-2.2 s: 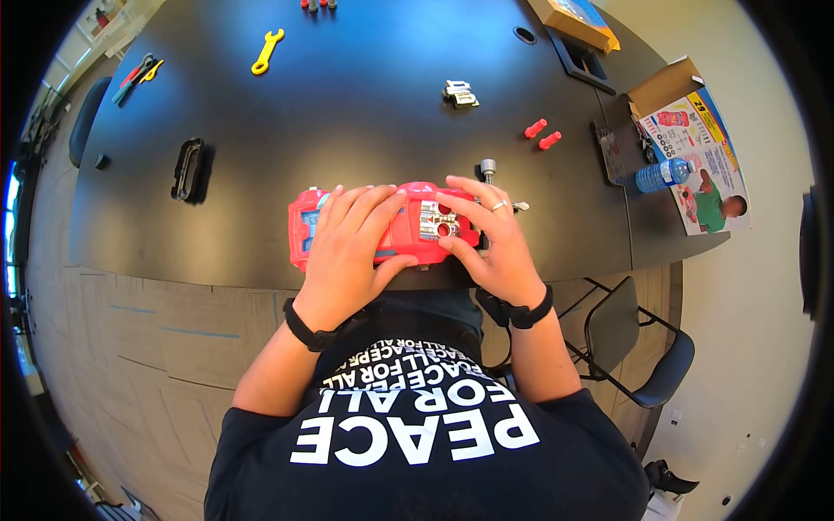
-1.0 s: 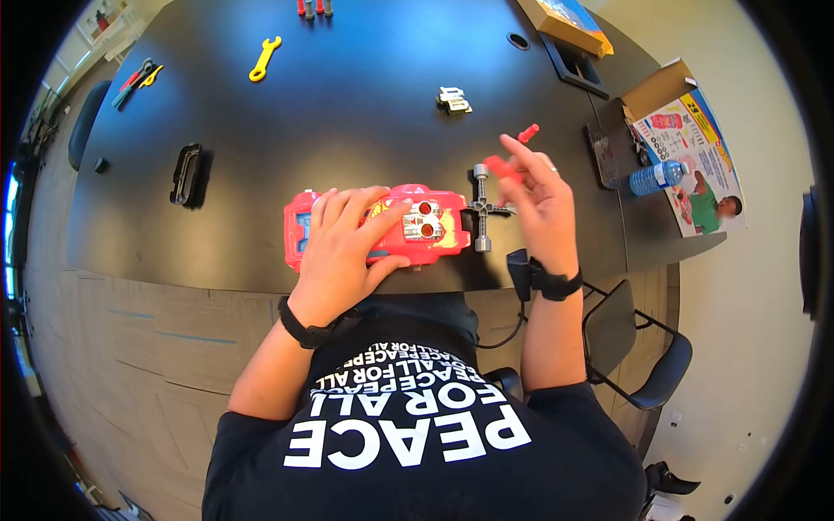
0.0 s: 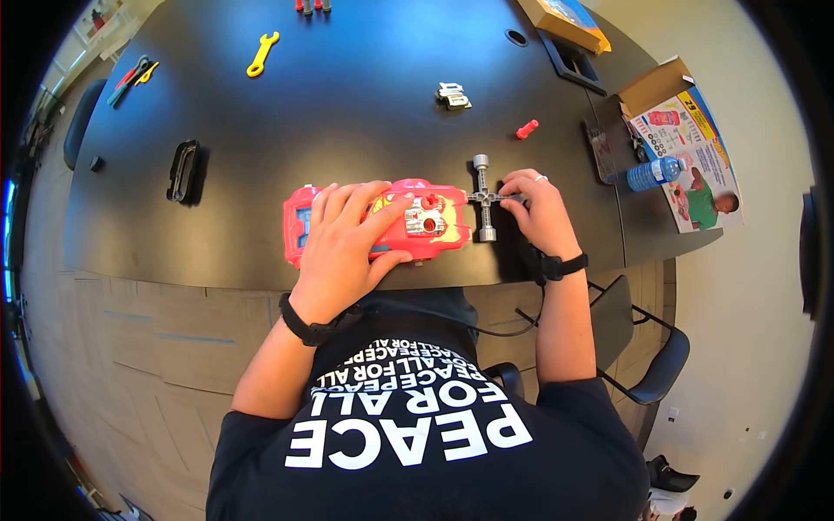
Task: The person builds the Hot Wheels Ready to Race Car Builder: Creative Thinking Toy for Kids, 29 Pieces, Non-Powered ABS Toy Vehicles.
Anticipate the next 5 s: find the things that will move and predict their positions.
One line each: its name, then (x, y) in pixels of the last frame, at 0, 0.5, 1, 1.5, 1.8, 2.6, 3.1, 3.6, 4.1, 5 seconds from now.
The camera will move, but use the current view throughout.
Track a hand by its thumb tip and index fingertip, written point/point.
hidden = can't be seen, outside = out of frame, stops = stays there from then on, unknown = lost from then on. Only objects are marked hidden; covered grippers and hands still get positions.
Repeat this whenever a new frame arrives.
red toy car: (377, 223) (378, 223) (377, 223) (378, 224) (376, 226) (380, 222) (394, 227) (387, 224) (377, 223) (374, 224)
gray cross wrench: (483, 197) (463, 177) (445, 165) (395, 203) (417, 187) (566, 150) (519, 204) (528, 223) (457, 200) (449, 202)
red plastic screw: (526, 129) (526, 129) (526, 129) (526, 129) (526, 129) (506, 142) (438, 210) (436, 217) hidden hidden
left hand: (403, 250)/(405, 196) (402, 251)/(398, 184) (400, 249)/(398, 184) (405, 250)/(392, 196) (406, 251)/(395, 192) (401, 247)/(394, 181) (431, 226)/(437, 184) (435, 228)/(445, 198) (418, 254)/(418, 189) (421, 253)/(417, 189)
right hand: (506, 199)/(504, 183) (509, 171)/(491, 163) (450, 180)/(476, 157) (419, 213)/(411, 173) (425, 199)/(410, 171) (534, 144)/(556, 126) (513, 205)/(509, 186) (514, 232)/(526, 193) (461, 212)/(447, 175) (445, 213)/(482, 212)

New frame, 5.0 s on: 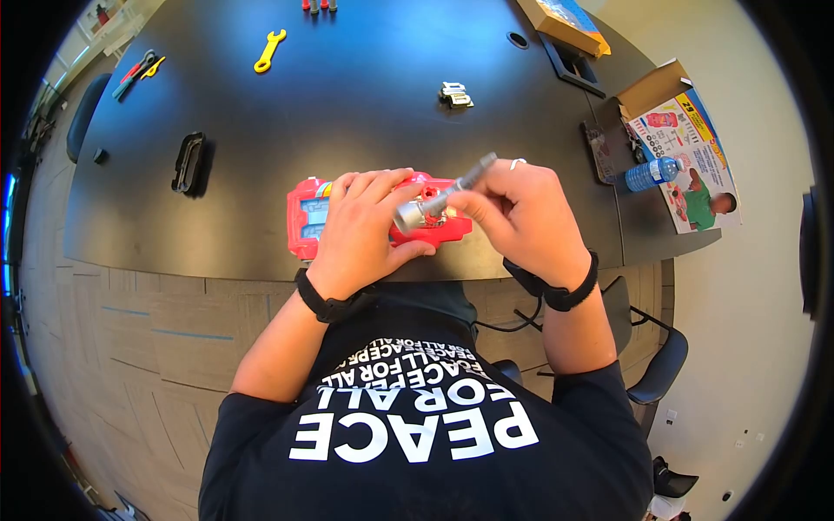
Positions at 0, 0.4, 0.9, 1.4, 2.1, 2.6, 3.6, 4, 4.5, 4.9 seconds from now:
red toy car: (378, 216) (380, 215) (380, 214) (383, 214) (383, 214) (383, 214) (383, 214) (383, 214) (383, 211) (400, 209)
gray cross wrench: (452, 194) (429, 137) (434, 108) (457, 133) (457, 181) (466, 189) (452, 199) (451, 203) (508, 167) (544, 177)
left hand: (424, 245)/(421, 182) (427, 243)/(424, 179) (428, 243)/(423, 182) (413, 209)/(375, 132) (458, 188)/(461, 153) (477, 187)/(459, 166) (453, 201)/(451, 116) (440, 222)/(443, 116) (388, 240)/(394, 166) (407, 240)/(411, 174)
right hand: (448, 203)/(484, 203) (428, 197)/(426, 168) (449, 123)/(458, 112) (486, 165)/(491, 146) (491, 212)/(503, 196) (501, 180)/(499, 135) (465, 184)/(461, 169) (451, 191)/(488, 192) (544, 147)/(546, 183) (572, 167)/(565, 192)

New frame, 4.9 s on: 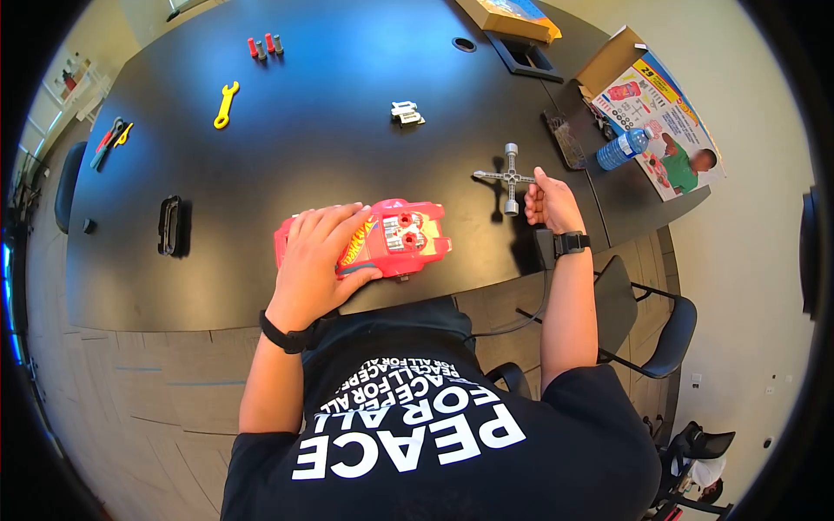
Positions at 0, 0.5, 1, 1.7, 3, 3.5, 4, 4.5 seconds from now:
red toy car: (364, 241) (370, 239) (367, 240) (388, 236) (375, 235) (375, 236) (378, 237) (382, 228)
gray cross wrench: (511, 177) (503, 171) (494, 163) stops
silver ribbed toy engine piece: (407, 113) (407, 113) (456, 158) (445, 263) (338, 240) (342, 240) (335, 241) (335, 228)
left hand: (376, 269)/(366, 207) (383, 267)/(376, 205) (386, 265)/(376, 205) (362, 281)/(325, 200) (351, 286)/(319, 207) (352, 285)/(322, 208) (346, 277)/(318, 206) (318, 259)/(314, 222)
right hand: (536, 162)/(533, 188) (434, 133)/(433, 92) (453, 176)/(448, 154) (456, 278)/(439, 251) (355, 259)/(342, 244) (368, 259)/(364, 208) (353, 279)/(340, 233) (456, 239)/(467, 231)

